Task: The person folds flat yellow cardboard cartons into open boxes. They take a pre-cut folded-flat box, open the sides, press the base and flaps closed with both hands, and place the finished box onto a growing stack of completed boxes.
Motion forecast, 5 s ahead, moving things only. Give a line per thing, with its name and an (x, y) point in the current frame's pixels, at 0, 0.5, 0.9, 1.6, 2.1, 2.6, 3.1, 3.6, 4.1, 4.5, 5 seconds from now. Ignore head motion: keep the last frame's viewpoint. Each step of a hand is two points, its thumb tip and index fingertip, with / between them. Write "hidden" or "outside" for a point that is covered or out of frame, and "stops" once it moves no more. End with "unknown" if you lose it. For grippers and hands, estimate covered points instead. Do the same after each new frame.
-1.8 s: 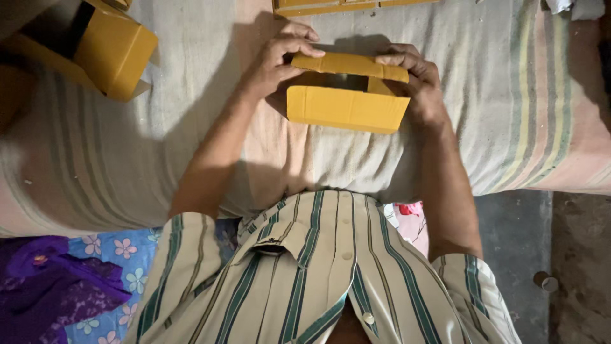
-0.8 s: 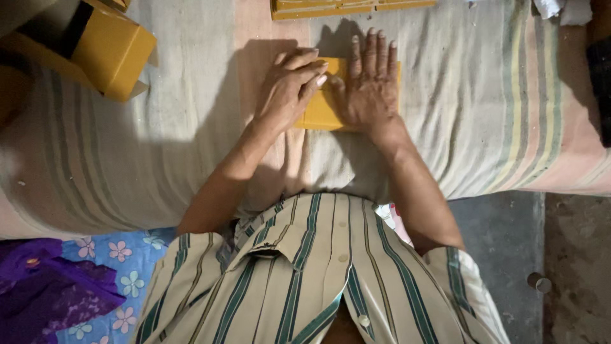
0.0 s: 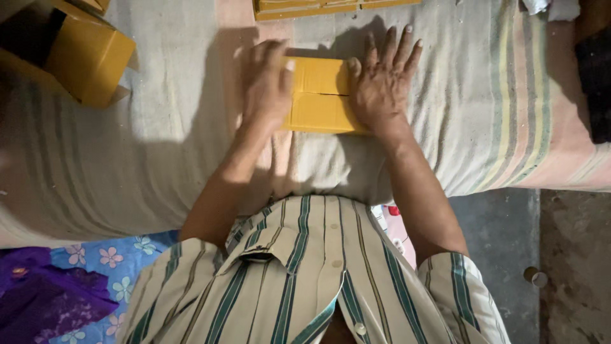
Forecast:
yellow cardboard box: (327, 95) (331, 96) (333, 94) (328, 92) (331, 91) (333, 91) (332, 92) (333, 90) (332, 89) (343, 84) (343, 88)
left hand: (284, 69)/(282, 41) (305, 44)/(297, 55) (321, 35)/(315, 54) (307, 57)/(294, 55) (294, 64)/(276, 29) (299, 68)/(280, 32) (309, 143)/(299, 84) (320, 120)/(303, 74) (304, 83)/(275, 59) (307, 103)/(272, 41) (316, 141)/(304, 86)
right hand: (352, 59)/(373, 31) (368, 60)/(370, 50) (337, 57)/(342, 54) (353, 65)/(367, 49) (369, 67)/(394, 37) (375, 66)/(397, 34) (335, 133)/(367, 83) (350, 118)/(379, 76) (362, 85)/(390, 62) (374, 105)/(397, 59) (407, 115)/(399, 94)

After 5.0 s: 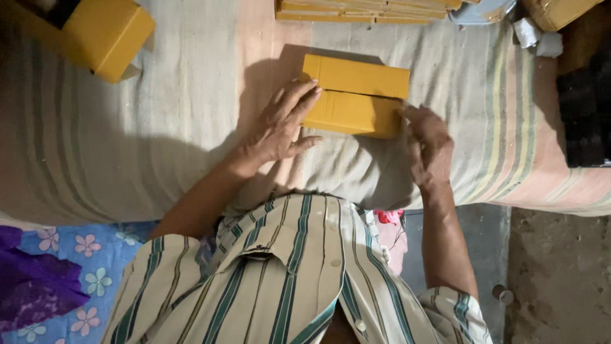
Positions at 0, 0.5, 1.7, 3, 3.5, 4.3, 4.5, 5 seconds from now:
left hand: (322, 143)/(315, 90) (304, 138)/(292, 93) (320, 52)/(316, 66) (329, 47)/(319, 60) (317, 65)/(323, 58) (320, 141)/(321, 80) (329, 140)/(341, 84) (323, 86)/(315, 52)
right hand: (410, 126)/(404, 106) (279, 80)/(292, 40) (390, 68)/(391, 68) (378, 68)/(390, 70) (365, 66)/(367, 61) (346, 141)/(385, 87) (336, 134)/(357, 81) (380, 107)/(397, 79)

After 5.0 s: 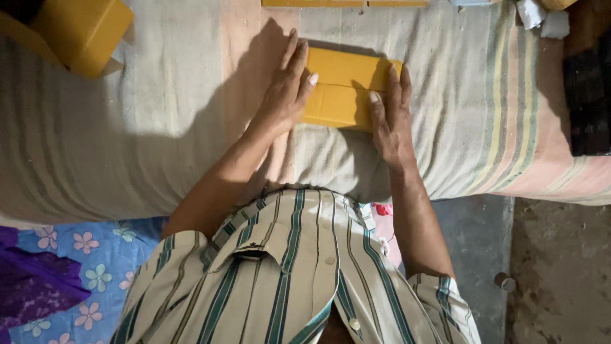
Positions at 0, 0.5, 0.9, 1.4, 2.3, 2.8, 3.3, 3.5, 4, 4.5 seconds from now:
yellow cardboard box: (347, 88) (337, 87) (339, 89) (336, 117) hidden hidden hidden hidden hidden hidden
flat yellow cardboard carton: hidden hidden outside outside outside outside outside outside (365, 112) (363, 99)
left hand: (316, 75)/(306, 39) (361, 47)/(351, 41) (331, 51)/(299, 29) (285, 85)/(276, 38) outside outside outside outside (281, 106)/(294, 101) (315, 96)/(277, 35)
right hand: (374, 96)/(393, 65) (361, 64)/(368, 57) (385, 61)/(390, 56) (402, 131)/(428, 93) (403, 112)/(412, 82) outside outside outside (481, 113)/(452, 83) (443, 112)/(441, 103)

